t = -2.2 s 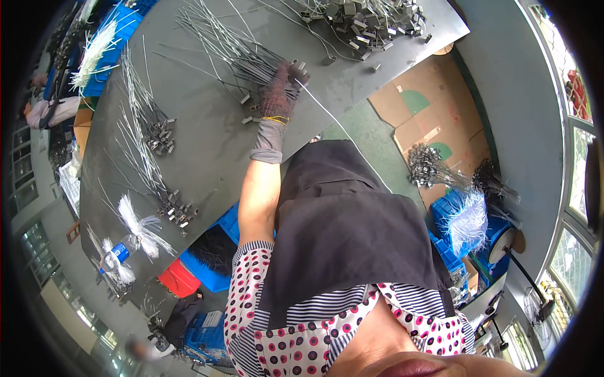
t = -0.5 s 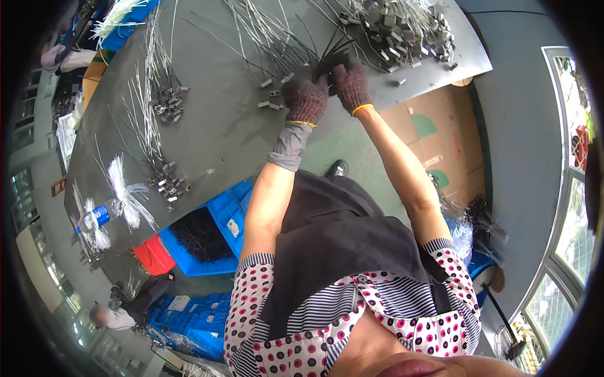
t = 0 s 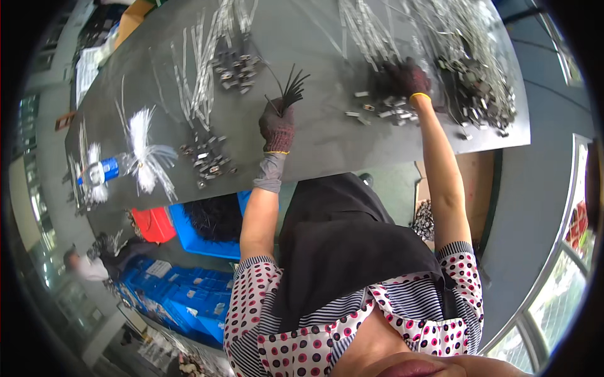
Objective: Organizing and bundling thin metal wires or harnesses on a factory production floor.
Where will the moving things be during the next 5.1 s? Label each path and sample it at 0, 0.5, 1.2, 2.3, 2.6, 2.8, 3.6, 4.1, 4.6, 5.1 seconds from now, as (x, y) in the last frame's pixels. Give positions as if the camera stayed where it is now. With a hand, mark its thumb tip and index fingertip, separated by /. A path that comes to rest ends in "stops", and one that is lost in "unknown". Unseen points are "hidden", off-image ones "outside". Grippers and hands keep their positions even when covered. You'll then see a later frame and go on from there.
bunch of short black sleeves: (289, 96) (242, 128) (204, 158) (306, 140) (347, 122) (375, 122) (417, 114) (417, 123) (398, 101) (402, 95)
large bundle of sleeved wires: (389, 64) (347, 63) (249, 88) (228, 76) stops
small bundle of wires with metal ends: (198, 108) (202, 111) (176, 138) (170, 125) stops
wire with metal end block: hidden hidden hidden hidden hidden (465, 122) (441, 189) (439, 190) (428, 117) (423, 59)
left hand: (292, 103)/(290, 99) (233, 133)/(231, 122) (201, 165)/(196, 152) (323, 153)/(326, 152) (365, 134)/(364, 130) (392, 136)/(388, 138) (434, 126)/(434, 126) (430, 137)/(431, 135) (422, 111)/(419, 113) (420, 108)/(419, 102)
right hand: (391, 66)/(412, 64) (343, 85)/(363, 68) (260, 101)/(262, 97) (434, 114)/(442, 102) (454, 136)/(458, 124) (452, 138)/(454, 130) (404, 251)/(402, 248) (417, 230)/(413, 230) (420, 176)/(411, 175) (408, 117)/(412, 104)

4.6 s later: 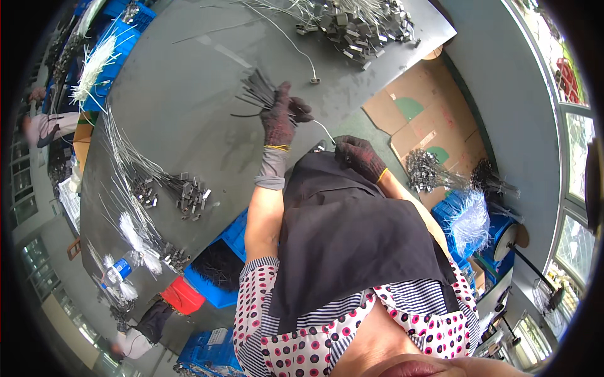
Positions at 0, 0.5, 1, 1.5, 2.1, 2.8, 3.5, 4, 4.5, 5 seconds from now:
bunch of short black sleeves: (266, 97) (266, 90) (236, 92) (251, 123) (244, 96) (281, 66) (257, 70) (248, 75) (298, 73) (275, 73)
wire with metal end block: (278, 94) (244, 53) (239, 41) stops
wire with metal end block: (281, 32) (281, 32) (281, 32) (279, 35) (292, 47) (354, 119) (339, 116) (313, 101) (255, 58) (239, 67)
left hand: (290, 88)/(296, 90) (287, 87)/(288, 81) (245, 92)/(245, 96) (237, 137)/(232, 131) (261, 98)/(267, 101) (303, 62)/(305, 59) (278, 65)/(282, 62) (269, 63)/(275, 64) (316, 71)/(319, 74) (290, 80)/(290, 85)
right hand: (340, 141)/(334, 146) (289, 101)/(289, 86) (296, 67)/(308, 58) (313, 75)/(316, 76) (333, 109)/(332, 107) (400, 201)/(402, 212) (401, 189)/(402, 199) (374, 156)/(377, 164) (327, 57)/(325, 70) (383, 35)/(373, 47)

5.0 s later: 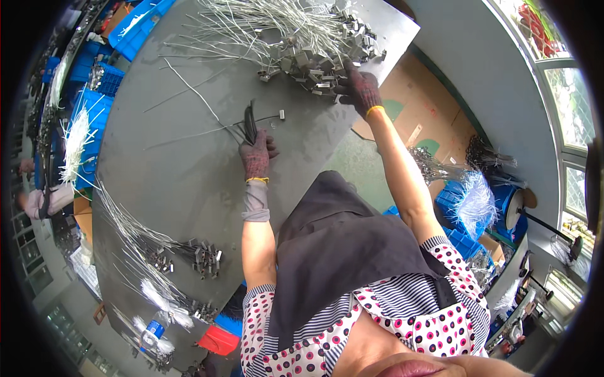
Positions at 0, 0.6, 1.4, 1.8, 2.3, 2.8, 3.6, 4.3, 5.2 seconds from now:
bunch of short black sleeves: (250, 127) (322, 108) (262, 110) (291, 123) (296, 116) (270, 122) (347, 112) (313, 137) (266, 139)
wire with metal end block: hidden (351, 85) (345, 144) (320, 130) (266, 79) (216, 103) stops
wire with metal end block: hidden hidden hidden hidden hidden (340, 70) (382, 146) (366, 167) (341, 163)
left hand: (266, 131)/(268, 135) (342, 118)/(342, 119) (288, 98)/(291, 88) (318, 123)/(322, 117) (323, 134)/(323, 116) (282, 127)/(277, 130) (367, 118)/(372, 116) (335, 137)/(338, 131) (286, 130)/(289, 127)
right hand: (347, 62)/(340, 74) (378, 145)/(373, 138) (401, 217)/(402, 221) (380, 179)/(380, 185) (321, 94)/(324, 96) (357, 81)/(358, 84) (401, 215)/(397, 217) (412, 226)/(409, 228) (406, 202)/(408, 208)

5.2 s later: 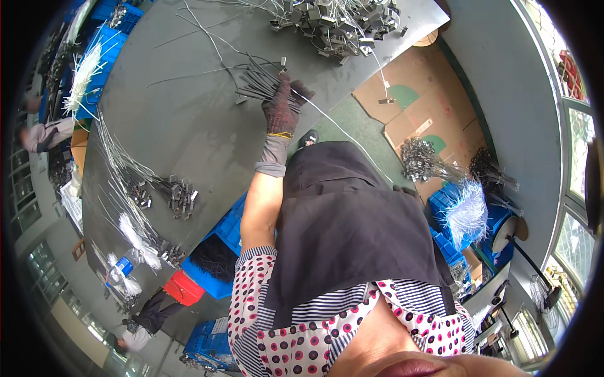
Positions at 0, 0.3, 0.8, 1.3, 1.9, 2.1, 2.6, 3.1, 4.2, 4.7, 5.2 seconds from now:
bunch of short black sleeves: (264, 85) (280, 84) (270, 73) (260, 77) (352, 83) (343, 79) (284, 71) (315, 82) (336, 71) (289, 66) (317, 93)
wire with metal end block: (335, 124) (294, 86) (238, 53) (210, 66) stops
wire with metal end block: (371, 49) (371, 49) (371, 49) (373, 53) (370, 126) (370, 125) (344, 121) (297, 47) (235, 58) hidden hidden
wire with metal end block: hidden hidden hidden hidden hidden hidden hidden hidden (361, 96) (348, 117) (287, 63)
left hand: (286, 80)/(291, 79) (301, 85)/(306, 82) (289, 74)/(291, 74) (270, 83)/(262, 89) (370, 100)/(372, 99) (363, 90)/(367, 87) (313, 73)/(317, 70) (341, 95)/(342, 89) (355, 87)/(360, 84) (316, 63)/(319, 60) (337, 103)/(345, 102)
right hand: (397, 186)/(398, 193) (361, 134)/(363, 146) (311, 71)/(310, 83) (373, 74)/(384, 67) (385, 217)/(382, 210) (386, 225)/(387, 224) (390, 199)/(392, 207) (357, 73)/(354, 70) (375, 188)/(372, 187) (387, 213)/(386, 210) (356, 145)/(354, 139)

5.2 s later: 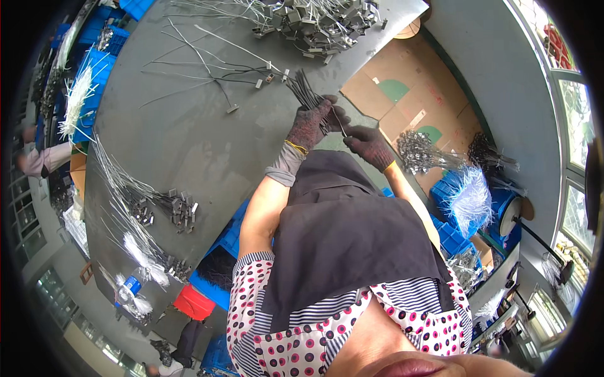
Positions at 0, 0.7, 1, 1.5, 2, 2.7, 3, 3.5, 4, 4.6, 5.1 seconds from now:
bunch of short black sleeves: (306, 94) (269, 84) (271, 84) (235, 92) (271, 162) (320, 85) (318, 52) (311, 64) (324, 73) (275, 74) (308, 87)
wire with metal end block: (274, 68) (245, 65) (242, 46) (226, 64) (226, 64) (226, 64) (226, 64) (226, 64) (226, 64) hidden hidden
wire with metal end block: hidden hidden hidden hidden hidden (323, 18) (333, 26) (350, 83) (358, 112) (343, 123) (293, 58)
left hand: (326, 102)/(334, 100) (290, 82)/(298, 85) (288, 79)/(293, 84) (240, 94)/(233, 103) (290, 177)/(299, 179) (340, 94)/(346, 91) (354, 68)/(353, 61) (328, 70)/(332, 75) (341, 84)/(346, 81) (296, 71)/(302, 67) (330, 95)/(337, 93)
right hand: (349, 143)/(348, 137) (298, 71)/(293, 85) (279, 66)/(283, 71) (345, 37)/(360, 35) (348, 43)/(358, 43) (332, 40)/(327, 35) (349, 59)/(354, 54) (385, 187)/(382, 182) (384, 212)/(382, 211) (388, 201)/(388, 203) (366, 123)/(361, 125)

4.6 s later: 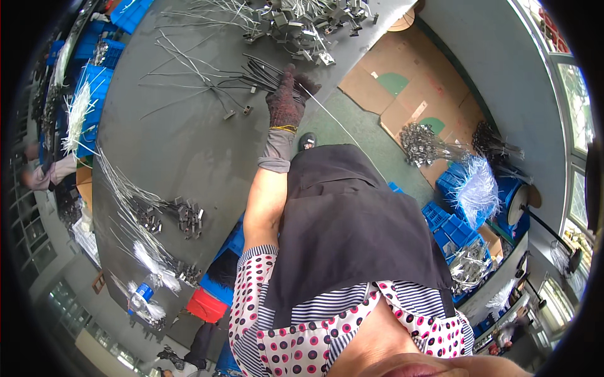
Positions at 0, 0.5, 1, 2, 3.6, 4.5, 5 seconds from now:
bunch of short black sleeves: (268, 77) (301, 88) (280, 79) (311, 66) (239, 75) (256, 76) (222, 120)
wire with metal end block: (338, 123) (282, 62) (227, 51) (227, 51) hidden hidden hidden
wire with metal end block: hidden hidden hidden (349, 102) (227, 61) (225, 52) (214, 54)
left hand: (289, 73)/(294, 68) (324, 95)/(330, 92) (297, 83)/(295, 84) (331, 69)/(337, 67) (262, 72)/(270, 69) (273, 77)/(279, 82) (240, 114)/(248, 117)
right hand: (392, 196)/(392, 197) (363, 120)/(359, 121) (311, 58)/(329, 49) (388, 212)/(387, 207) (292, 64)/(292, 79) (267, 81)/(275, 78) (327, 51)/(336, 44)

